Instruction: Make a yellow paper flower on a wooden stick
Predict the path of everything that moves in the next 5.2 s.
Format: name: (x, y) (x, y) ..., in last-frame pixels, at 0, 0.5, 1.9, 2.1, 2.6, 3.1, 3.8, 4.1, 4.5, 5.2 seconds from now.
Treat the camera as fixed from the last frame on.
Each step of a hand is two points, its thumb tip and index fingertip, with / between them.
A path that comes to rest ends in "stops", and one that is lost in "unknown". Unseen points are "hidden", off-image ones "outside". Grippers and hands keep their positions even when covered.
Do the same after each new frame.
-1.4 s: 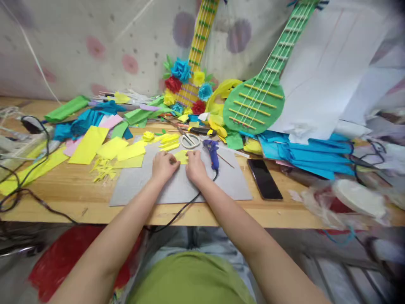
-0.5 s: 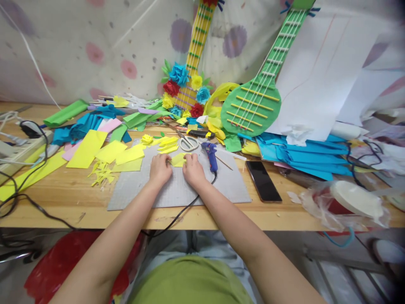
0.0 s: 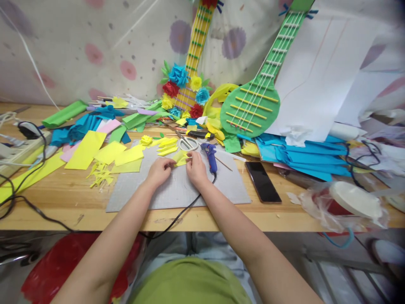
left hand: (168, 168)/(176, 163) (173, 168)/(177, 155) (178, 170)/(177, 170) (178, 168)/(176, 169) (176, 166)/(172, 168) (175, 165)/(172, 168) (178, 167)/(176, 165) (169, 167)/(176, 165) (169, 167)/(176, 165) (163, 164)/(168, 154)
right hand: (191, 163)/(186, 155) (186, 160)/(189, 152) (186, 169)/(181, 158) (183, 170)/(180, 160) (183, 167)/(181, 159) (183, 166)/(181, 161) (183, 167)/(181, 161) (182, 167)/(180, 162) (187, 167)/(182, 160) (181, 166)/(179, 166)

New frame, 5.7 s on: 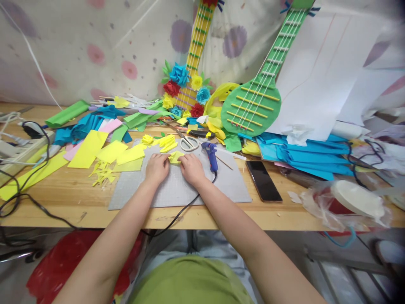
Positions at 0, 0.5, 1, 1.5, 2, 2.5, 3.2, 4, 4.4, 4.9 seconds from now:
left hand: (167, 160)/(171, 156) (171, 164)/(174, 157) (172, 163)/(172, 155) (172, 164)/(172, 155) (172, 163)/(170, 153) (173, 164)/(174, 164) (168, 164)/(174, 161) (180, 155)/(181, 151) (178, 155)/(183, 153) (169, 156)/(171, 152)
right hand: (182, 164)/(177, 162) (186, 164)/(181, 160) (186, 162)/(183, 157) (185, 162)/(184, 158) (185, 162)/(185, 158) (184, 162)/(184, 160) (188, 162)/(184, 159) (192, 161)/(188, 156) (194, 159)/(191, 153) (179, 165)/(180, 157)

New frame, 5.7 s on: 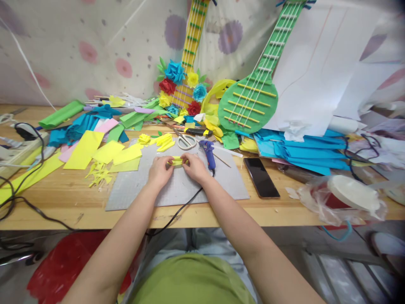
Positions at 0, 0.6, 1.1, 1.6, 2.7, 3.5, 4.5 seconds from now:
left hand: (172, 166)/(174, 160) (172, 161)/(169, 154) (172, 162)/(169, 155) (173, 161)/(173, 163) (167, 160)/(168, 158) (175, 158)/(176, 157) (171, 164)/(175, 163)

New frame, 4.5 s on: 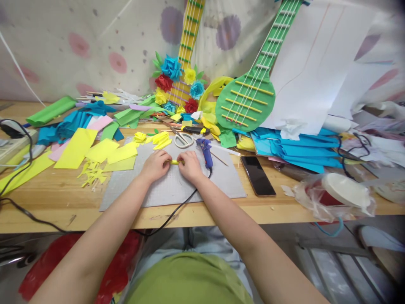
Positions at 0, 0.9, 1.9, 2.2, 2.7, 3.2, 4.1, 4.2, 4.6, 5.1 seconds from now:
yellow paper piece: (175, 162) (173, 159) (180, 155) (183, 156) (176, 158) (175, 158) (176, 158) (175, 158) stops
left hand: (168, 163)/(172, 162) (174, 162)/(172, 162) (179, 159)/(177, 161) (179, 160)/(177, 162) (174, 161)/(171, 163) (170, 160)/(168, 162) (177, 158)/(175, 161) (176, 158)/(174, 161) (169, 156)/(167, 160) (174, 160)/(169, 156)
right hand: (181, 163)/(177, 162) (180, 158)/(179, 147) (180, 153)/(187, 145) (178, 155)/(184, 146) (181, 151)/(183, 151) (182, 150)/(184, 149) (176, 156)/(180, 152) (178, 155)/(181, 152) stops

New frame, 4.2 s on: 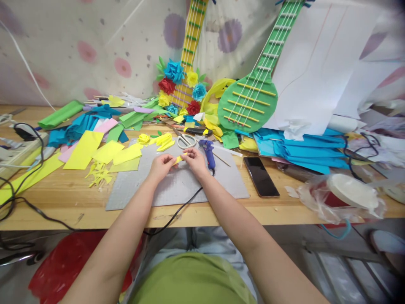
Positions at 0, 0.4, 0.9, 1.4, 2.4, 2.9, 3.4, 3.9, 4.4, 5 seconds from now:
folded yellow paper strip: hidden hidden hidden hidden hidden hidden (158, 141) (157, 144) (159, 142) (171, 150)
left hand: (180, 158)/(177, 162) (173, 157)/(171, 160) (177, 160)/(172, 157) (175, 159)/(169, 155) (172, 146)/(169, 138) (167, 153)/(167, 149) (160, 152)/(159, 146) (155, 149)/(154, 142) (158, 147)/(157, 145) (171, 153)/(165, 153)

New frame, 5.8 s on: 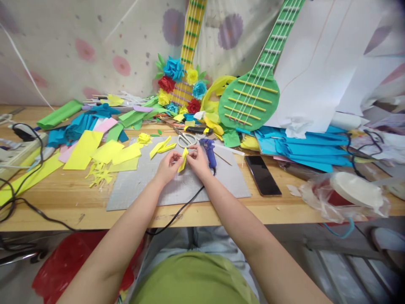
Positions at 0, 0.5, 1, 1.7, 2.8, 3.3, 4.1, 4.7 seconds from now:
yellow paper piece: (184, 160) (180, 160) (179, 160) (180, 161) (183, 152) (187, 151) (188, 153) (182, 158)
folded yellow paper strip: (182, 161) (178, 162) (178, 162) (178, 163) (181, 153) (185, 152) (187, 154) (180, 159)
left hand: (184, 161)/(181, 158) (181, 156)/(179, 153) (181, 156)/(179, 152) (182, 156)/(179, 155) (185, 157)/(183, 163) (184, 157)/(183, 163) (185, 159)/(183, 164) (181, 163)/(178, 167)
right hand: (187, 157)/(189, 149) (183, 158)/(185, 150) (182, 158)/(186, 150) (183, 155)/(188, 148) (181, 154)/(185, 159) (181, 154)/(185, 157) (182, 154)/(185, 156) (187, 148)/(183, 153)

